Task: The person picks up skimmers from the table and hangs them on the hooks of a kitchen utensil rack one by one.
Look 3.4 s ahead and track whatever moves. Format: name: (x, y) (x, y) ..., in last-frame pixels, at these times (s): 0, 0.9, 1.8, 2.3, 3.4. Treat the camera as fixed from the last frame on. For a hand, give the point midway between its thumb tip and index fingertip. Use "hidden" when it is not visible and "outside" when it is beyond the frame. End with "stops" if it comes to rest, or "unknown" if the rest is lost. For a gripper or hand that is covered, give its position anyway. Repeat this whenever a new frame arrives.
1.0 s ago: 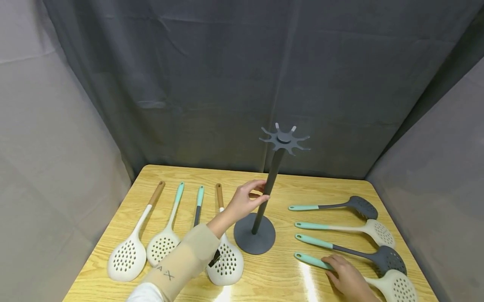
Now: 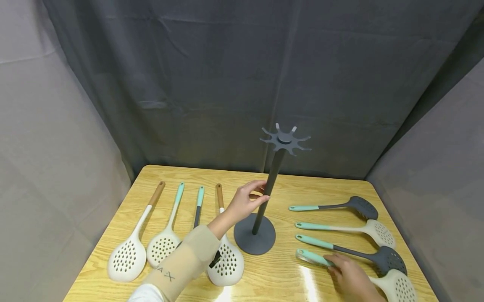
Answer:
cream skimmer with mint handle: (330, 264) (327, 245) (333, 194) (330, 176) (314, 153)
right hand: (330, 261) (327, 241) (335, 192) (331, 173) (315, 150)

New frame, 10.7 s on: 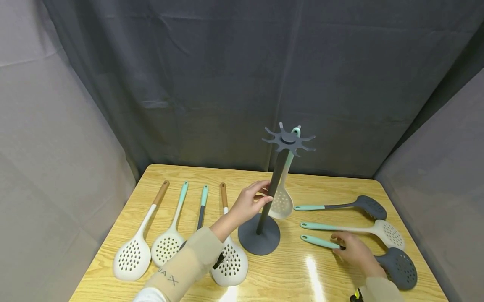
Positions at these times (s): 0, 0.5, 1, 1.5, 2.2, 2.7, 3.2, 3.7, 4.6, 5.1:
dark gray skimmer with mint handle: (341, 247) (340, 247) (340, 247) (340, 245) (341, 231) (339, 216) (338, 202) (339, 185) (336, 168) (331, 167)
right hand: (335, 242) (333, 245) (334, 245) (335, 242) (337, 227) (337, 212) (337, 198) (338, 181) (337, 163) (331, 162)

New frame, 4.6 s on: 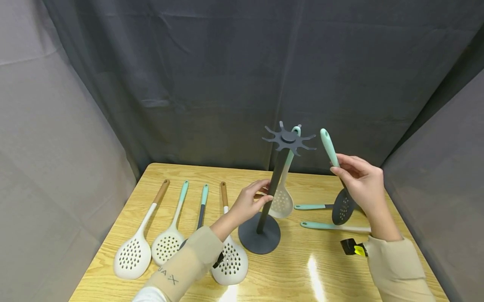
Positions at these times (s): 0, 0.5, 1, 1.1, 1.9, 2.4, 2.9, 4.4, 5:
dark gray skimmer with mint handle: (337, 167) (331, 166) (325, 167) (325, 167) (318, 170) (314, 171) (309, 172) (305, 173) (304, 173)
right hand: (338, 163) (332, 162) (327, 163) (326, 163) (319, 166) (315, 167) (312, 167) (307, 168) (306, 168)

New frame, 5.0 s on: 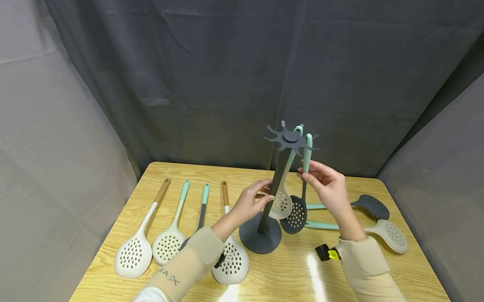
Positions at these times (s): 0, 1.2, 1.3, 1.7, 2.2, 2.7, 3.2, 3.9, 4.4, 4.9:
cream slotted skimmer with mint handle: (335, 227) (335, 227) (335, 227) (335, 227) (332, 226) (332, 227) (332, 226) (340, 213) (346, 198) (349, 183)
right hand: (308, 168) (337, 176) (338, 182) (334, 207) (330, 221) (330, 225) (330, 225) (340, 210) (348, 195) (350, 179)

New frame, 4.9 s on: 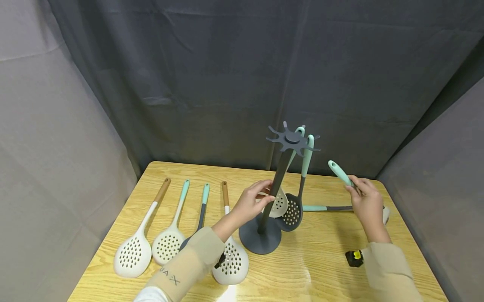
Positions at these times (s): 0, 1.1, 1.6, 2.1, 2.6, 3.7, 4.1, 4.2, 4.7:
cream slotted skimmer with mint handle: (351, 185) (341, 175) (332, 180) (325, 182) (318, 182) (308, 183) stops
right hand: (350, 181) (343, 170) (334, 175) (328, 178) (321, 179) (311, 177) stops

